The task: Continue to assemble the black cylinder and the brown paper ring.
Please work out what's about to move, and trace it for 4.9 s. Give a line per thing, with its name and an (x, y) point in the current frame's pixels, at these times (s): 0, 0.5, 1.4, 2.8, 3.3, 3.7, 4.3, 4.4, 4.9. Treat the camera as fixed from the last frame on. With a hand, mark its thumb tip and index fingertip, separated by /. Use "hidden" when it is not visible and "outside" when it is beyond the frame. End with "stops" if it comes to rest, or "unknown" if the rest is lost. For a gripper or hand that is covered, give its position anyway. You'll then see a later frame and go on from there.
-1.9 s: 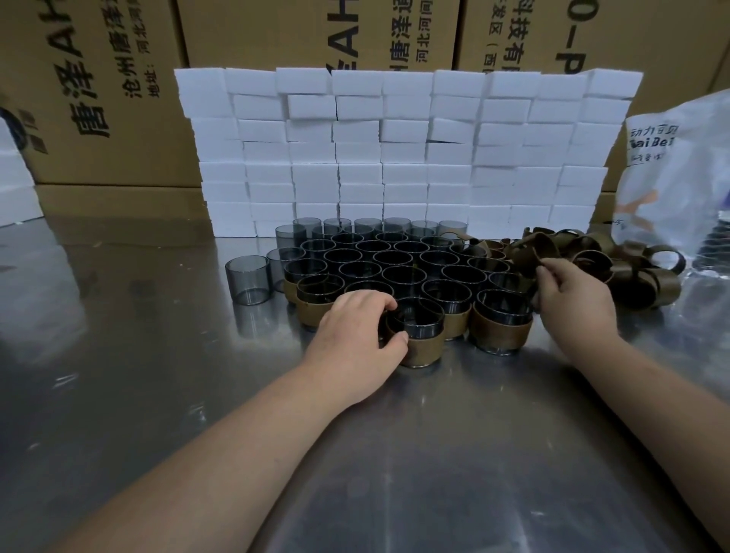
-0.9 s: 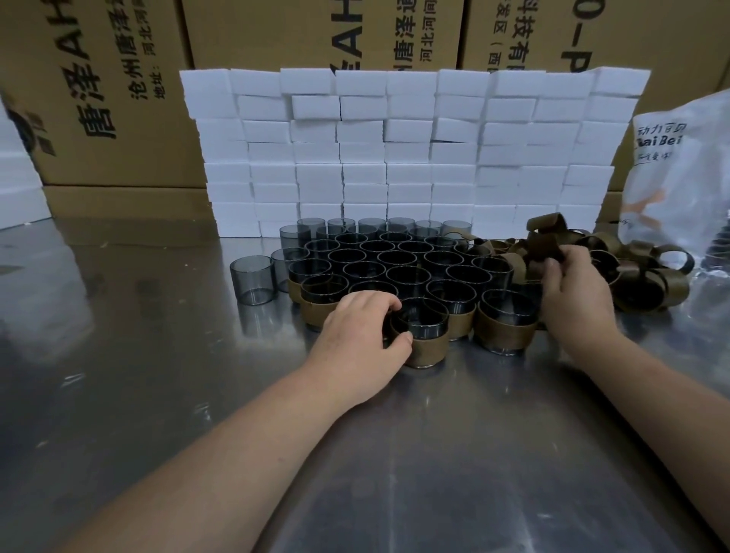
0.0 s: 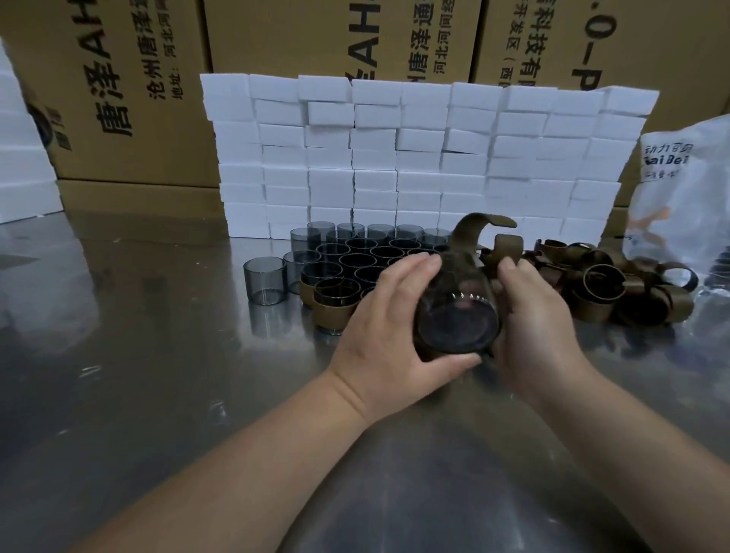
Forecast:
smoky black glass cylinder cup: (456, 308) (398, 278) (403, 272) (426, 275) (425, 276) (428, 280) stops
brown paper ring: (485, 237) (492, 285) (446, 312) (422, 289) stops
left hand: (476, 349)/(432, 251) (429, 299)/(361, 239) (422, 307)/(373, 230) (395, 289)/(402, 247) (407, 276)/(396, 242) (414, 275)/(409, 251) (406, 270)/(408, 257) (408, 269)/(409, 257) (417, 274)/(395, 251)
right hand: (490, 258)/(475, 271) (498, 273)/(468, 280) (450, 288)/(421, 303) (421, 315)/(437, 264) (433, 311)/(445, 267) (438, 305)/(446, 264) (433, 305)/(433, 272) (431, 305)/(433, 273) (434, 301)/(442, 274)

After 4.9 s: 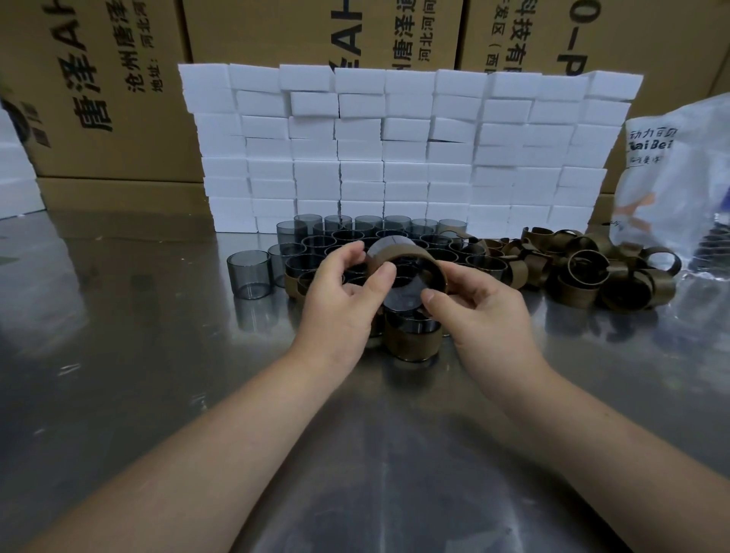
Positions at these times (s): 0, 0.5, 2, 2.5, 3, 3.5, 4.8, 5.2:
smoky black glass cylinder cup: (404, 271) (403, 280) (420, 301) (420, 309) (422, 316) (420, 304) (411, 313) (411, 313)
brown paper ring: (406, 277) (403, 282) (423, 308) (422, 307) (425, 304) (423, 308) (412, 318) (412, 317)
left hand: (396, 262)/(376, 240) (377, 266)/(390, 252) (384, 281)/(412, 281) (383, 283)/(401, 297) (385, 279)/(402, 302) (414, 291)/(416, 254) (414, 295)/(407, 297) (411, 295)/(401, 299)
right hand: (415, 289)/(421, 262) (407, 280)/(421, 248) (465, 271)/(429, 282) (465, 277)/(430, 291) (467, 276)/(435, 300) (452, 272)/(426, 251) (422, 295)/(410, 290) (422, 294)/(407, 290)

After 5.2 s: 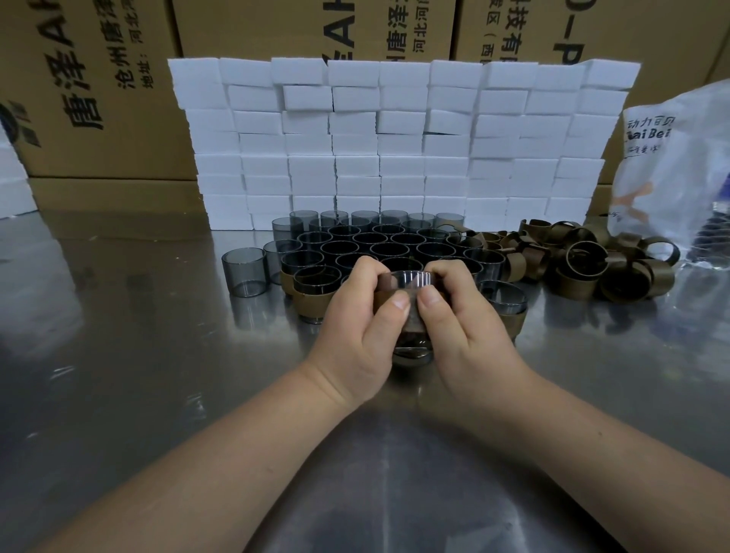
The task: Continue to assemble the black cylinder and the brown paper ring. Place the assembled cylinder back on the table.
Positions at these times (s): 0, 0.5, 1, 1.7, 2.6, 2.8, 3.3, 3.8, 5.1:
smoky black glass cylinder cup: (408, 308) (408, 310) (414, 307) (401, 306) (513, 282) (512, 280) (498, 278) stops
brown paper ring: (409, 312) (409, 313) (413, 304) (399, 312) (520, 294) (518, 292) (519, 292) hidden hidden
left hand: (407, 290)/(398, 294) (406, 286)/(395, 292) (392, 269)/(399, 278) (364, 264)/(379, 253) (387, 283)/(397, 297) (387, 286)/(398, 299) (342, 280)/(330, 262) (336, 280)/(328, 263) (344, 256)/(340, 258)
right hand: (419, 289)/(404, 285) (416, 292)/(410, 295) (449, 273)/(403, 250) (388, 320)/(396, 280) (518, 275)/(505, 279) (516, 271)/(506, 279) (582, 287)/(585, 266) (536, 275)/(524, 238) (503, 278)/(500, 257)

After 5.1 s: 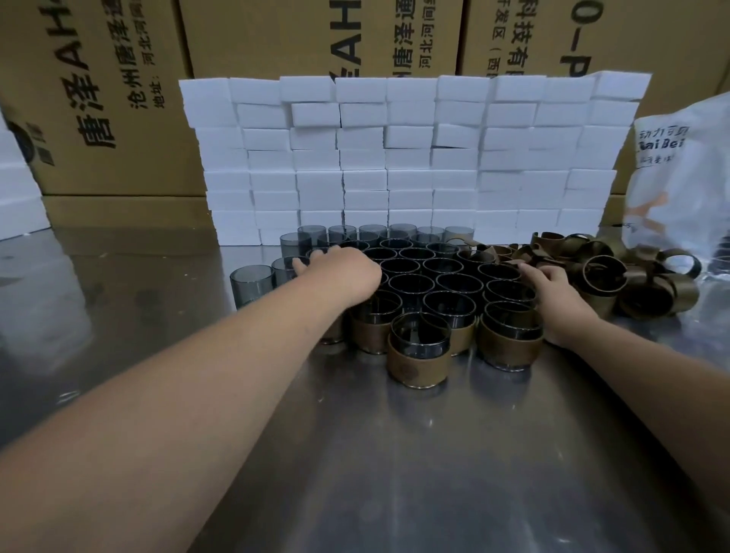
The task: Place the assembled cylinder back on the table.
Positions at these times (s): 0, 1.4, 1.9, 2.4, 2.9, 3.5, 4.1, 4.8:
smoky black glass cylinder cup: (367, 280) (418, 304) (412, 302) (403, 305) (413, 309) (433, 303) (437, 283) (433, 289)
brown paper ring: hidden (544, 276) (556, 233) (474, 318) (467, 355) (465, 332) (442, 309) (427, 305)
left hand: (353, 274)/(349, 276) (401, 295)/(405, 306) (397, 298)/(406, 306) (365, 288)/(385, 303) (363, 281)/(391, 272) (393, 285)/(396, 257) (417, 316)/(406, 249) (400, 294)/(394, 259)
right hand: (517, 293)/(513, 272) (526, 284)/(514, 279) (541, 216)/(563, 225) (474, 291)/(447, 304) (429, 335)/(433, 274) (448, 311)/(428, 302) (438, 325)/(417, 293) (423, 349)/(443, 287)

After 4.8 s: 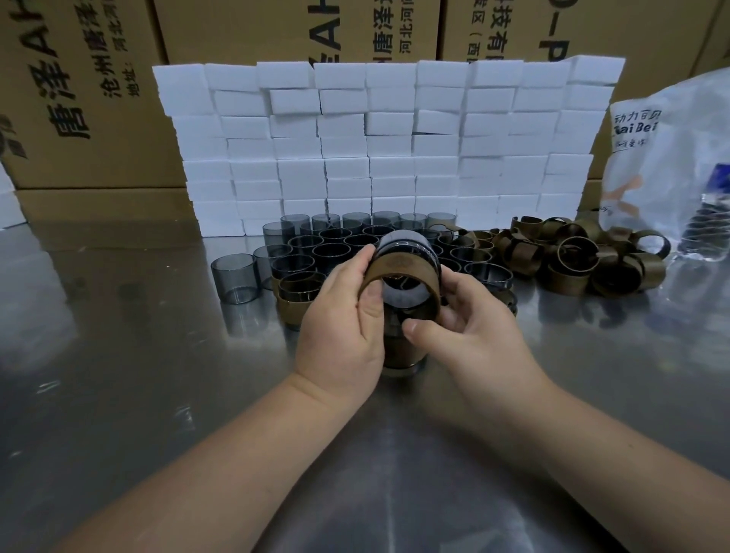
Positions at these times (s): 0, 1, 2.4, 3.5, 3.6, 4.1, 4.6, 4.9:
smoky black glass cylinder cup: (406, 269) (406, 284) (408, 286) (415, 304) (412, 307) (410, 317) (415, 324) (415, 327)
brown paper ring: (401, 285) (406, 275) (408, 284) (417, 307) (414, 310) (412, 319) (417, 324) (417, 326)
left hand: (373, 274)/(369, 241) (380, 267)/(388, 267) (387, 266)/(417, 262) (404, 286)/(408, 280) (404, 289)/(406, 287) (408, 290)/(390, 304) (418, 293)/(393, 310) (419, 294)/(393, 313)
right hand: (398, 327)/(418, 268) (417, 311)/(424, 259) (436, 282)/(415, 262) (425, 292)/(421, 241) (418, 272)/(413, 234) (434, 306)/(409, 279) (435, 315)/(423, 311) (437, 313)/(423, 315)

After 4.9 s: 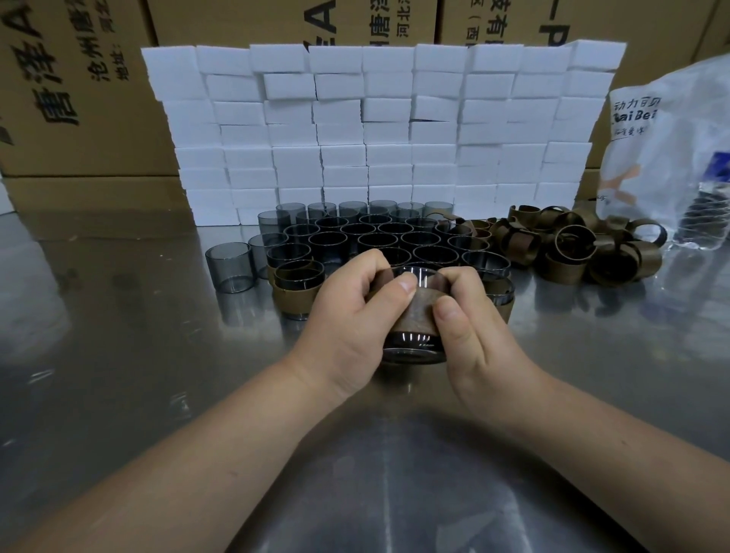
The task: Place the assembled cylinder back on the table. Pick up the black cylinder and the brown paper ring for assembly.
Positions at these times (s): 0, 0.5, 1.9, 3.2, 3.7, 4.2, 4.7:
smoky black glass cylinder cup: (413, 314) (410, 323) (432, 315) (333, 249) (340, 260) stops
brown paper ring: (415, 312) (410, 323) (432, 317) (343, 257) (331, 272) hidden hidden
smoky black glass cylinder cup: hidden hidden hidden hidden (325, 233) (331, 239) (341, 182)
left hand: (418, 279)/(391, 299) (368, 246)/(397, 308) (431, 298)/(432, 266) (345, 246)/(330, 256) (328, 230)/(324, 252) (332, 250)/(328, 260) (311, 150)/(334, 168)
right hand: (436, 299)/(421, 302) (439, 276)/(421, 314) (481, 258)/(445, 302) (425, 280)/(419, 282) (417, 287)/(414, 292) stops

